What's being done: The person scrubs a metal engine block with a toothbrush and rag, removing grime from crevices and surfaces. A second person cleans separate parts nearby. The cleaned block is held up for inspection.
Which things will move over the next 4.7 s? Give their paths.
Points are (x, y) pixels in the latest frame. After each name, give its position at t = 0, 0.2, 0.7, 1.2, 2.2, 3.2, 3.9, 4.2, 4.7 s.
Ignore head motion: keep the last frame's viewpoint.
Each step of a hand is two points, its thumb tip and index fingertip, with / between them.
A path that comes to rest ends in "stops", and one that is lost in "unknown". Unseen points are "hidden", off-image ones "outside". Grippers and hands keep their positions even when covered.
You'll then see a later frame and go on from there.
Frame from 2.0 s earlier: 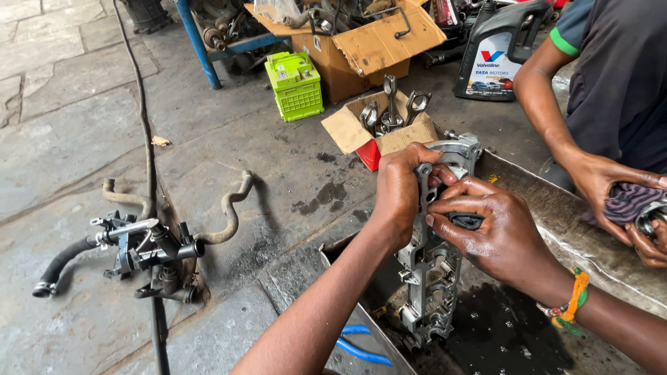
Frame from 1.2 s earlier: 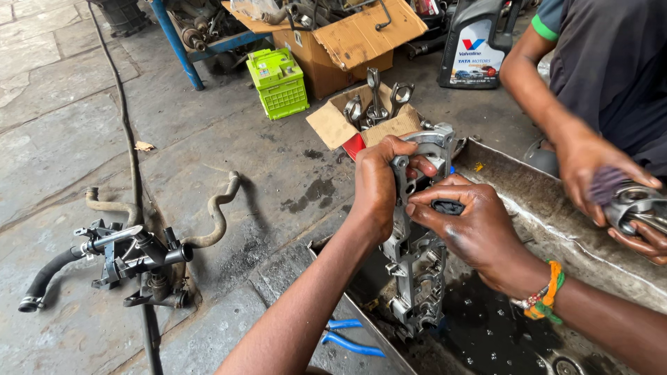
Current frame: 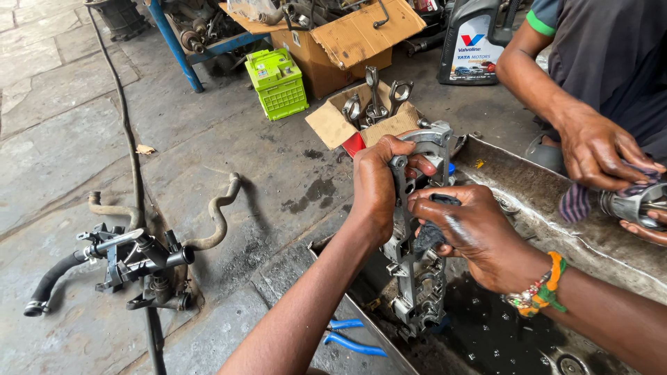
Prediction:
silver metal engine block frame: (415, 235) (409, 236) (412, 236) (412, 234) (418, 238) (400, 225) (408, 214) (415, 214) (414, 216)
dark grey scrubbing rag: (431, 231) (427, 236) (435, 233) (436, 233) (444, 244) (460, 260) (420, 260) stops
left hand: (401, 143)/(420, 151) (396, 144)/(416, 149) (402, 149)/(425, 146) (407, 148)/(427, 147) (410, 154)/(434, 153) (374, 141)/(385, 144) (384, 147)/(402, 148) (388, 149)/(404, 154) (392, 150)/(418, 151)
right hand: (414, 205)/(409, 212) (419, 204)/(404, 208) (417, 204)/(409, 216) (447, 208)/(408, 204) (430, 218)/(417, 216) (427, 229)/(425, 235) (406, 234)/(396, 235) (408, 226)/(403, 237) (413, 232)/(408, 236)

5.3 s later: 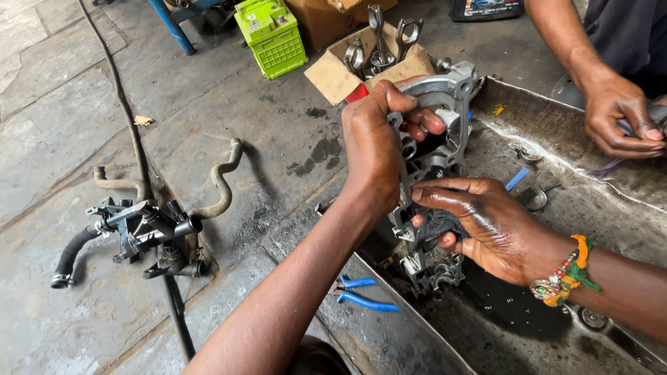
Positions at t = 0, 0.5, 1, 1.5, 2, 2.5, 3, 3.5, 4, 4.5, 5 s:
dark grey scrubbing rag: (440, 224) (438, 219) (441, 218) (433, 221) (432, 220) (430, 222) (440, 201) (478, 269) (448, 252) (442, 253) (448, 265)
left hand: (400, 97)/(434, 84) (397, 92)/(417, 101) (400, 95)/(423, 100) (390, 93)/(405, 103) (393, 90)/(408, 100) (394, 89)/(411, 96) (386, 82)/(404, 94) (373, 85)/(382, 92) (390, 84)/(402, 95) (379, 77)/(396, 94) (381, 79)/(396, 90)
right hand: (427, 195)/(415, 200) (426, 189)/(418, 198) (425, 189)/(417, 198) (424, 198)/(413, 196) (424, 197)/(413, 194) (420, 200)/(411, 196) (415, 187)/(416, 186) (436, 237)/(448, 252) (425, 228)/(418, 233) (423, 224)/(418, 229) (423, 234)/(420, 241)

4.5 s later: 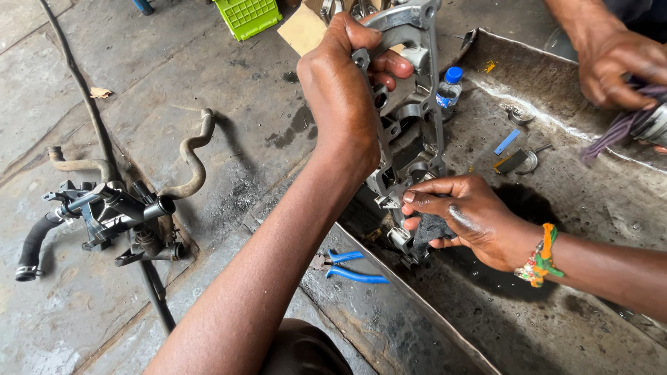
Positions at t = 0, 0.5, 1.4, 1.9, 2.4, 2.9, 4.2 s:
dark grey scrubbing rag: (430, 230) (437, 242) (433, 236) (436, 231) (435, 244) (438, 232) (439, 238)
left hand: (351, 28)/(372, 49) (353, 30)/(372, 44) (353, 24)/(374, 43) (351, 24)/(369, 41) (348, 23)/(372, 43) (350, 26)/(379, 28) (348, 26)/(375, 25)
right hand: (409, 200)/(405, 205) (410, 211)/(407, 218) (414, 216)/(411, 212) (411, 213)/(408, 216) (409, 212)/(409, 216) (412, 208)/(410, 207) (416, 221)/(413, 219)

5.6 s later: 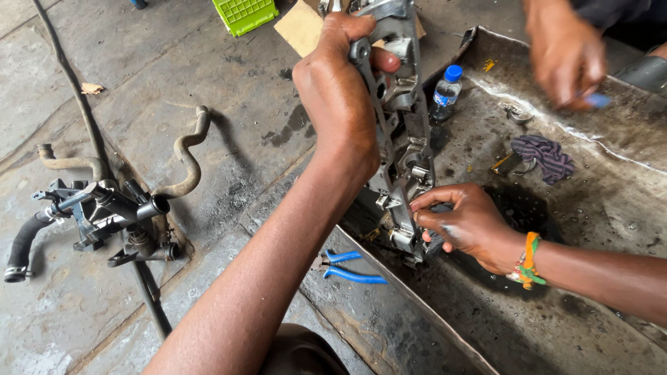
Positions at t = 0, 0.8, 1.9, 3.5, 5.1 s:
silver metal engine block frame: (402, 138) (393, 133) (397, 116) (398, 127) hidden
dark grey scrubbing rag: (435, 241) (442, 246) (435, 238) (429, 242) (428, 214)
left hand: (346, 23)/(375, 25) (333, 25)/(350, 36) (331, 11)/(364, 24) (325, 22)/(363, 41) unknown
right hand: (414, 219)/(410, 214) (414, 223)/(413, 226) (414, 216)/(410, 222) (412, 222)/(409, 222) (405, 230)/(418, 220)

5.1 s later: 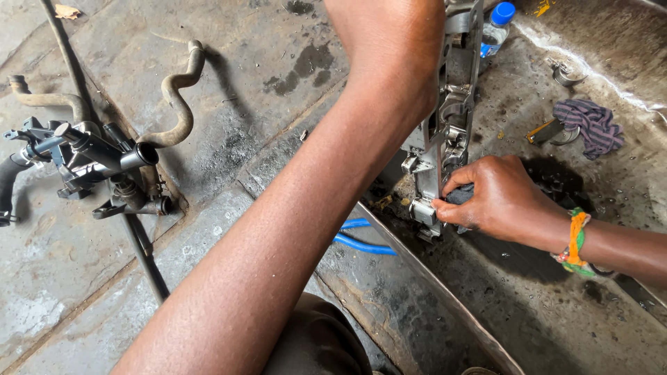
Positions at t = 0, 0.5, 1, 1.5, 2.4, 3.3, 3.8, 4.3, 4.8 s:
silver metal engine block frame: hidden (448, 117) (461, 152) (457, 173) (442, 201) (451, 197) (446, 189) (437, 200) (427, 212)
dark grey scrubbing rag: (461, 195) (464, 199) (471, 244) (476, 251) hidden hidden hidden hidden hidden
right hand: (431, 212)/(447, 201) (450, 198)/(452, 191) (440, 214)/(445, 231) (451, 221)/(453, 233) (480, 250)/(448, 217) (483, 266)/(431, 197) (492, 247)/(434, 201) (484, 244)/(455, 205) (484, 245)/(433, 207)

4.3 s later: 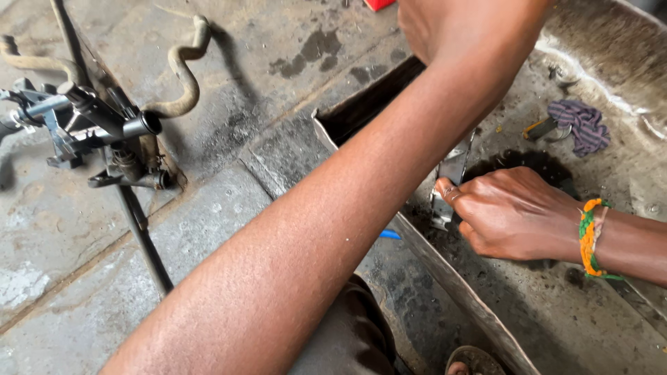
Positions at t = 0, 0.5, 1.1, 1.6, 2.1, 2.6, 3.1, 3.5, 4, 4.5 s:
silver metal engine block frame: (442, 176) (434, 185) outside outside (475, 130) (475, 143) (461, 157) (459, 160) (451, 174) (443, 118)
right hand: (478, 220)/(451, 186) (477, 222)/(430, 188) (414, 131)/(400, 103) (416, 140)/(411, 120) (487, 241)/(489, 235) (491, 230)/(449, 179) (474, 246)/(440, 172) (481, 247)/(447, 177) (475, 256)/(439, 192) (526, 248)/(534, 238)

